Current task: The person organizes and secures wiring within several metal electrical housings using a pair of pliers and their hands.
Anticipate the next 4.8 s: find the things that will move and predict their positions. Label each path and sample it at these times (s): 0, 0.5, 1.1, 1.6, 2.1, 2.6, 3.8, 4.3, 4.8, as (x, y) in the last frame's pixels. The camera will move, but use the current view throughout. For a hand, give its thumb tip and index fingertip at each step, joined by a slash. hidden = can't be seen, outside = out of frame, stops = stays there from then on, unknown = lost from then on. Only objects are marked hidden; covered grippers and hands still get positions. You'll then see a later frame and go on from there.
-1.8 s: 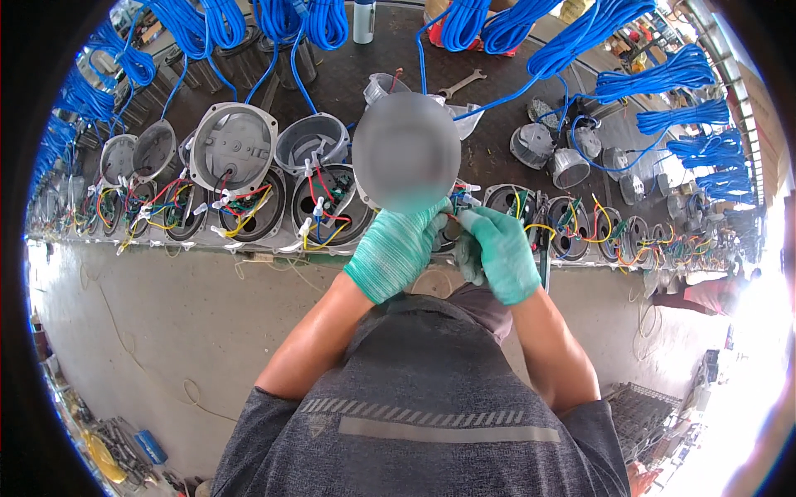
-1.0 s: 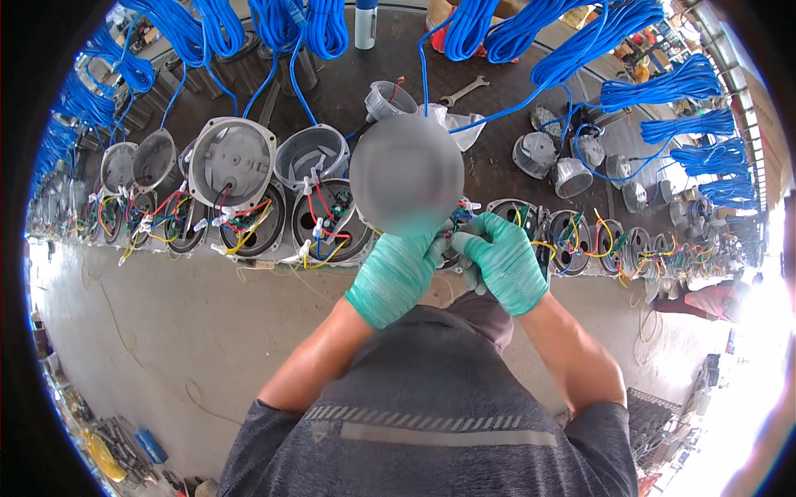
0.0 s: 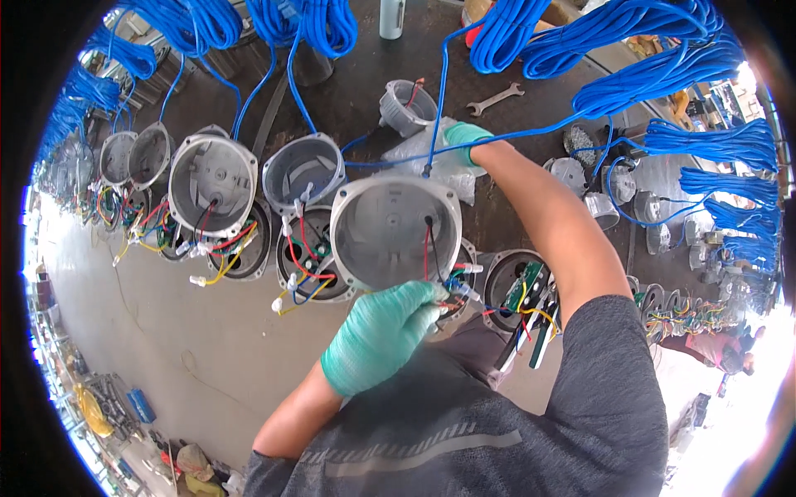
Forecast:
round gray metal housing cover: (396, 236) (401, 223) (412, 215) (399, 207) (385, 209) (385, 212) (379, 230) stops
thin red and black housing wires: (440, 298) (444, 299) (462, 283) (448, 283) (436, 293) (433, 287) (434, 292) (439, 293) (439, 296)
left hand: (436, 310)/(438, 295) (437, 302)/(440, 289) (440, 285)/(445, 276) (435, 291)/(440, 275) (422, 278)/(423, 268) (422, 276)/(428, 262) (425, 304)/(433, 284) stops
right hand: (426, 166)/(423, 149) (509, 151)/(505, 144) (530, 337)/(532, 312) (462, 291)/(455, 287) (450, 316)/(453, 303) (451, 302)/(445, 272) (440, 297)/(445, 291) (453, 292)/(440, 304) (449, 309)/(455, 304)

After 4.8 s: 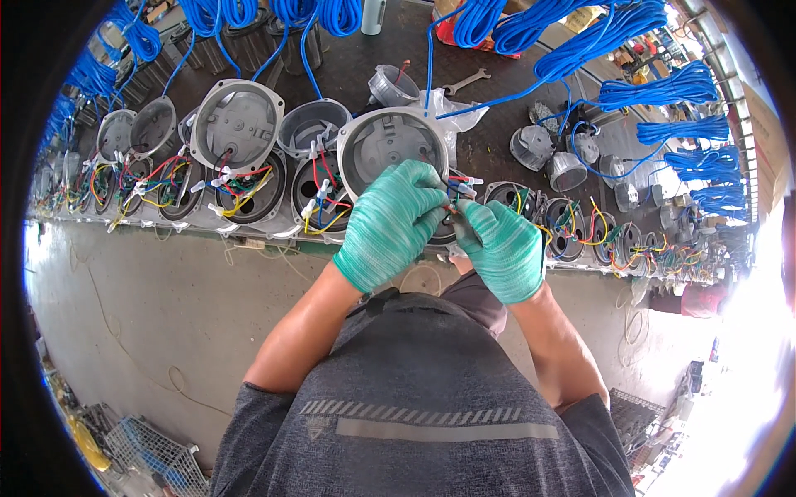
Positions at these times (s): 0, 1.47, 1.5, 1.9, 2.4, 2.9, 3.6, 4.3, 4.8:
black-handled crimping pliers: (541, 229) (541, 229) (541, 229) (541, 229) (541, 229) (541, 229) (541, 229) (537, 230) (492, 254)
thin red and black housing wires: (449, 209) (445, 199) (445, 199) (452, 195) (451, 199) (452, 201) (449, 191) stops
right hand: (458, 223)/(464, 213) (469, 221)/(452, 202) (469, 223)/(448, 205) (461, 207)/(462, 194) (501, 240)/(497, 228) (467, 219)/(467, 193) (444, 203)/(459, 211) (505, 258)/(545, 221) (468, 293)/(492, 234)

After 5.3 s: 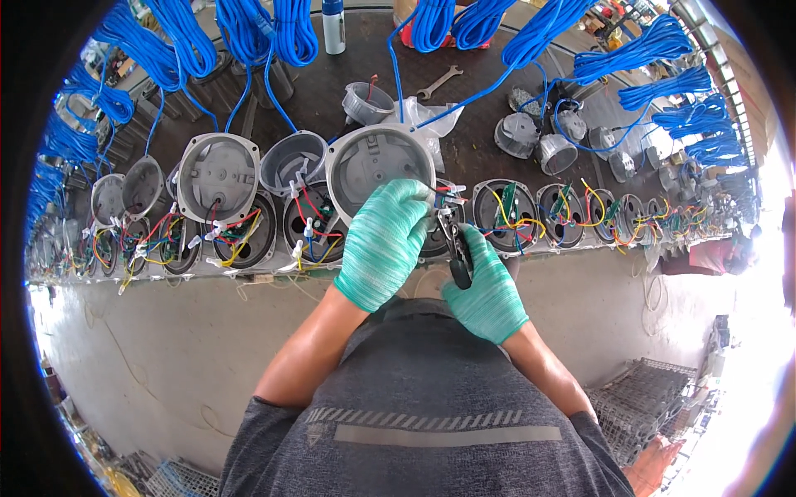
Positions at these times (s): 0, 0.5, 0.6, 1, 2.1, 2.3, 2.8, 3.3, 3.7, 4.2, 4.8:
black-handled crimping pliers: (456, 248) (465, 261) (520, 271) (635, 218) (590, 220) stops
thin red and black housing wires: (434, 204) (436, 204) (434, 205) (421, 208) (433, 191) (433, 184) (439, 205) (441, 215) (444, 219) (440, 210) (439, 220)
small white wire cap: (444, 212) (446, 213) (441, 213) (428, 218) hidden hidden hidden hidden hidden hidden hidden
left hand: (421, 220)/(428, 203) (425, 219)/(430, 205) (423, 218)/(427, 207) (426, 224)/(420, 215) (418, 220)/(425, 203) (411, 211)/(426, 176) (421, 208)/(432, 191) (429, 215)/(434, 201) (427, 217)/(426, 205) (432, 216)/(433, 203) (428, 226)/(432, 210)
right hand: (446, 285)/(464, 224) (461, 301)/(457, 239) (502, 313)/(504, 229) (616, 208)/(632, 185) (445, 208)/(447, 184) (446, 190)/(454, 185) (452, 214)/(459, 206) (442, 249)/(448, 236) (460, 249)/(459, 241) (450, 223)/(451, 209) (443, 222)/(436, 236)

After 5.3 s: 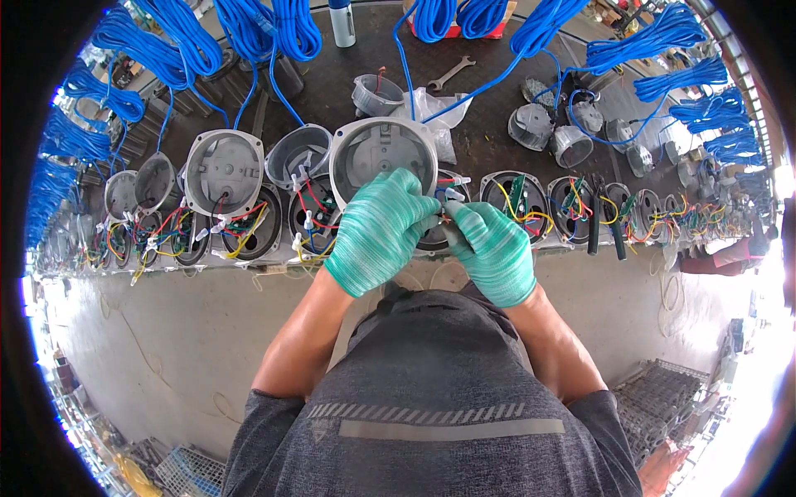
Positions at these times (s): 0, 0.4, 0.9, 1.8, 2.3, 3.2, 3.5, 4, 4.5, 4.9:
small white wire cap: hidden hidden hidden hidden hidden hidden (484, 179) (450, 209) (438, 214) (440, 218)
left hand: (428, 219)/(432, 204) (426, 222)/(434, 206) (424, 221)/(431, 207) (424, 229)/(429, 216) (428, 229)/(430, 224) (434, 222)/(434, 207) (434, 215)/(430, 204) (433, 218)/(434, 204) (428, 220)/(427, 205) (428, 227)/(427, 211)
right hand: (451, 227)/(451, 208) (460, 221)/(449, 226) (449, 216)/(440, 241) (477, 207)/(476, 198) (432, 120)/(424, 120) (488, 103)/(486, 101) (490, 184)/(490, 177) (458, 213)/(457, 206) (447, 221)/(459, 215) (574, 248)/(609, 210)

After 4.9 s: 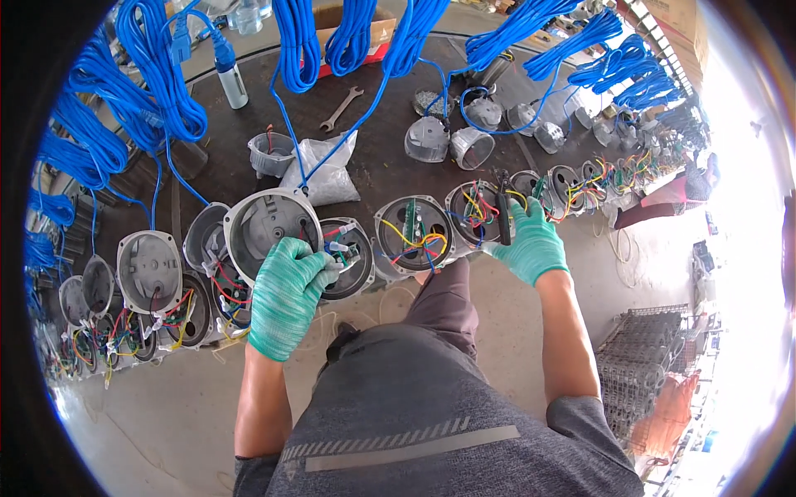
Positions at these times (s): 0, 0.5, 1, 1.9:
black-handled crimping pliers: (510, 209) (507, 203) (538, 198) (381, 284)
right hand: (490, 248)/(518, 200) (502, 236)/(522, 199) (542, 225)/(537, 210) (385, 324)/(377, 268)

